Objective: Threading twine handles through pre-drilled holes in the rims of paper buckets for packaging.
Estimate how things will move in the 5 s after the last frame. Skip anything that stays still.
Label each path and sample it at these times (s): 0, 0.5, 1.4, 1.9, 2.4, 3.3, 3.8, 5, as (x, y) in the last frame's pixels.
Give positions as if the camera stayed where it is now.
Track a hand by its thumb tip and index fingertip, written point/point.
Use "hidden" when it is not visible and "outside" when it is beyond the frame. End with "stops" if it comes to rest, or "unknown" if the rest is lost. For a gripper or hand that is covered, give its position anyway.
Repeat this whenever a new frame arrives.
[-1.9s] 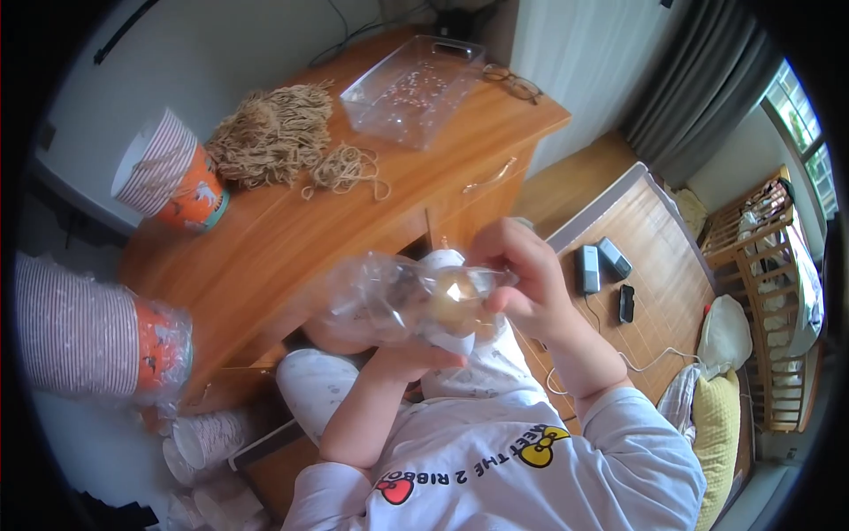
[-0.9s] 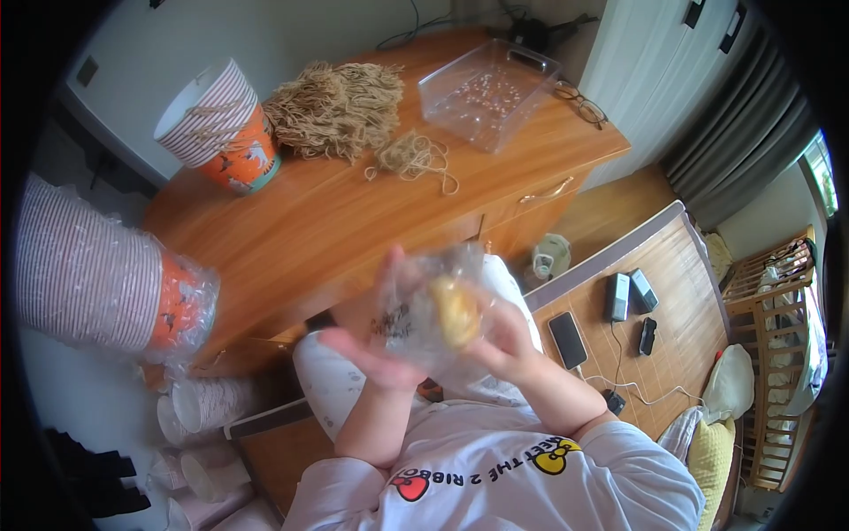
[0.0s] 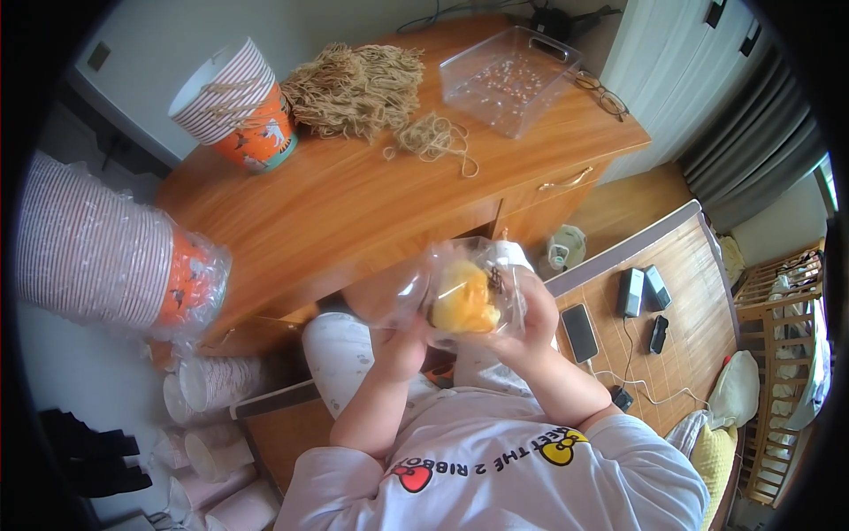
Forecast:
pastry in clear plastic wrapper: (464, 297) (467, 271) (452, 271) (453, 273) (450, 259) (455, 271) (446, 371) (473, 451)
left hand: (431, 319)/(427, 258) (474, 361)/(406, 253) (444, 311)/(405, 274) (444, 319)/(410, 279) (444, 302)/(412, 262) (452, 298)/(414, 242) (387, 309)/(422, 290) (438, 423)/(438, 407)
right hand: (462, 332)/(489, 280) (492, 306)/(499, 261) (498, 316)/(477, 297) (511, 309)/(498, 290) (498, 303)/(482, 272) (487, 349)/(523, 278) (480, 323)/(460, 297) (520, 483)/(506, 424)

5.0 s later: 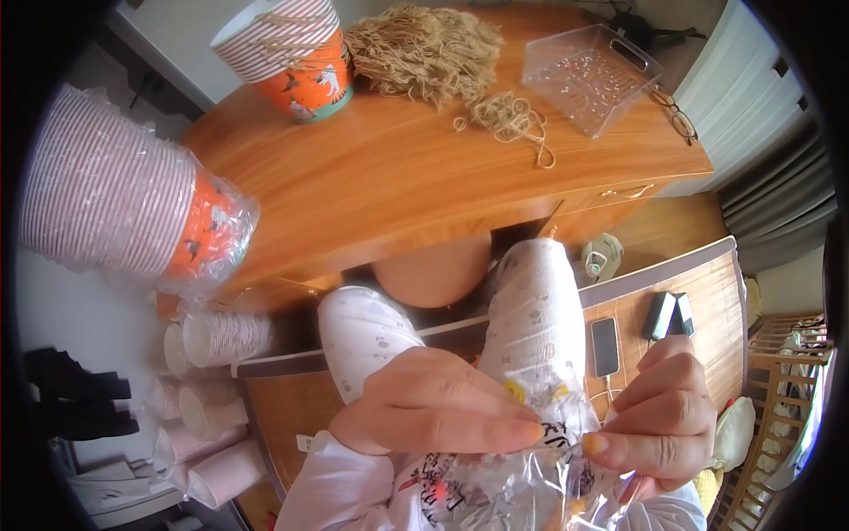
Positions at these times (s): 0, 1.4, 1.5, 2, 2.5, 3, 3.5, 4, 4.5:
pastry in clear plastic wrapper: (537, 478) (557, 440) (544, 441) (567, 464) (583, 466) (567, 455) (515, 302) (550, 292) (707, 304)
left hand: (498, 441)/(506, 427) (495, 466)/(500, 468) (475, 477)/(479, 484) (479, 498)/(474, 512) (466, 523)/(475, 521) (477, 458)/(481, 462) (513, 337)/(495, 257) (526, 329)/(518, 229) (433, 354)/(497, 308)
right hand: (581, 514)/(576, 452) (620, 499)/(592, 459) (614, 493)/(579, 467) outside/(559, 491) outside/(556, 506) (582, 479)/(567, 445) (567, 351)/(549, 269) (543, 348)/(564, 254) (719, 316)/(717, 311)

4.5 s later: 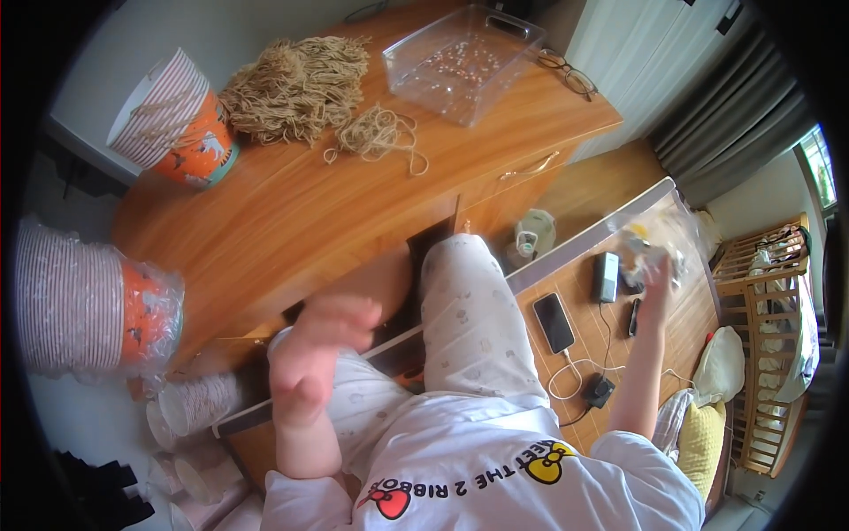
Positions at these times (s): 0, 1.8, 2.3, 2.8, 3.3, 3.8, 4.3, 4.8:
pastry in clear plastic wrapper: (650, 250) (673, 320) stops
orange Halloween paper bucket: hidden hidden hidden hidden outside (371, 476) (349, 370) (210, 212)
right hand: (665, 259)/(662, 253) (501, 363)/(507, 357) (516, 388)/(531, 360) (532, 411)/(553, 380) (536, 391)/(544, 369) (711, 338)/(707, 329) (666, 471)/(682, 375) (463, 215)/(454, 193)

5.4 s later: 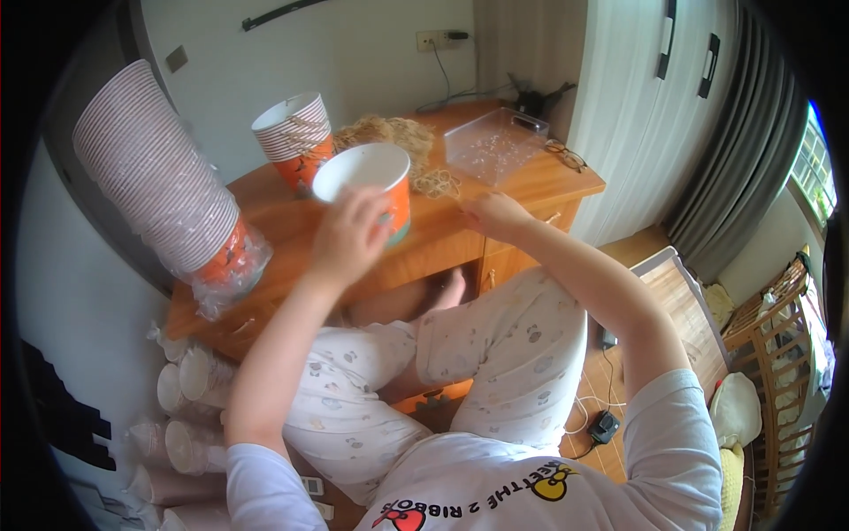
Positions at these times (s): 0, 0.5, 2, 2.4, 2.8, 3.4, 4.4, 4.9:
strand of twine: (462, 210) (472, 218) (452, 354) (429, 368) (425, 355) (432, 242) (365, 239) (363, 232)
left hand: (387, 224)/(388, 204) (468, 214)/(464, 195) (438, 275)/(452, 285) (403, 259)/(412, 270) (405, 256)/(407, 278) (423, 238)/(433, 247) (365, 242)/(361, 250) (357, 231)/(361, 242)
right hand: (471, 229)/(467, 214) (486, 228)/(491, 221) (468, 407)/(464, 402) (460, 450)/(459, 447) (453, 440)/(454, 432) (436, 247)/(441, 206) (393, 220)/(402, 184) (406, 231)/(397, 200)

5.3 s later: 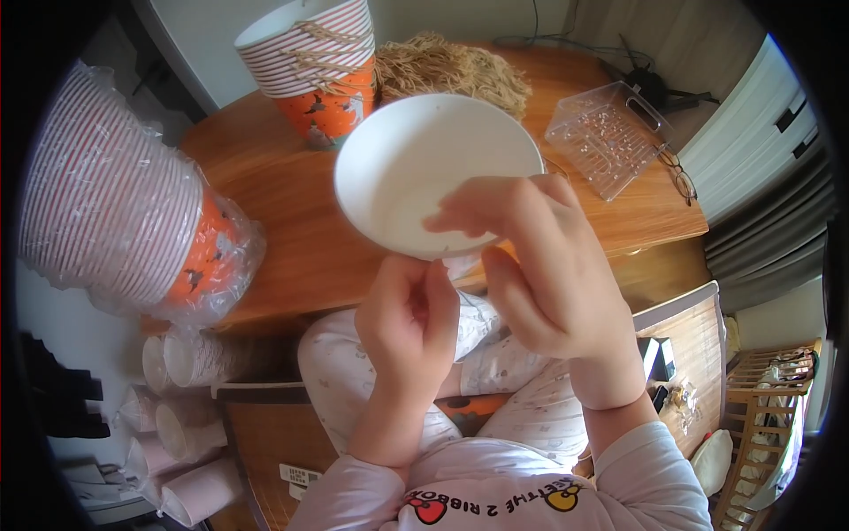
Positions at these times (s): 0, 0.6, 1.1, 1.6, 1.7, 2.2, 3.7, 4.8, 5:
strand of twine: (442, 258) (429, 255) (433, 268) (444, 279) (445, 278) (460, 297) (440, 270) (398, 282) (397, 291)
left hand: (436, 264)/(432, 276) (423, 273)/(418, 278) (440, 290)/(467, 282) (434, 296)/(472, 289) (438, 294)/(473, 285) (456, 292)/(460, 266) (435, 284)/(426, 279) (400, 292)/(391, 284) (406, 305)/(393, 292)
right hand: (520, 261)/(463, 214) (494, 259)/(454, 228) (482, 359)/(490, 347) (449, 332)/(457, 289) (444, 330)/(455, 284) (484, 373)/(474, 365) (456, 300)/(455, 279) (413, 288)/(394, 264) (412, 296)/(405, 262)

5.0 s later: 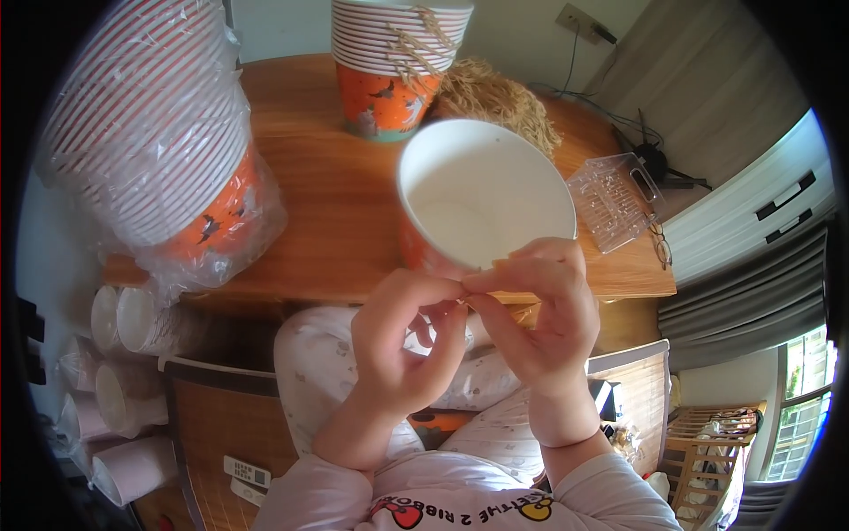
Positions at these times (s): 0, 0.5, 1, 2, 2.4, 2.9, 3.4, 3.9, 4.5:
strand of twine: (463, 295) (467, 287) (467, 291) (477, 289) (479, 286) (477, 290) (486, 292) (480, 289) (477, 285)
left hand: (462, 309)/(458, 295) (457, 299)/(456, 285) (453, 306)/(454, 290) (458, 307)/(459, 289) (463, 304)/(464, 292) (466, 302)/(463, 293) (469, 304)/(472, 298) (465, 296)/(467, 286) (475, 291)/(474, 286)
right hand: (470, 302)/(493, 269) (473, 300)/(499, 273) (479, 302)/(486, 280) (488, 304)/(509, 288) (494, 301)/(514, 281) (486, 313)/(535, 291) (488, 312)/(540, 293) (482, 308)/(519, 295) (472, 320)/(506, 306)

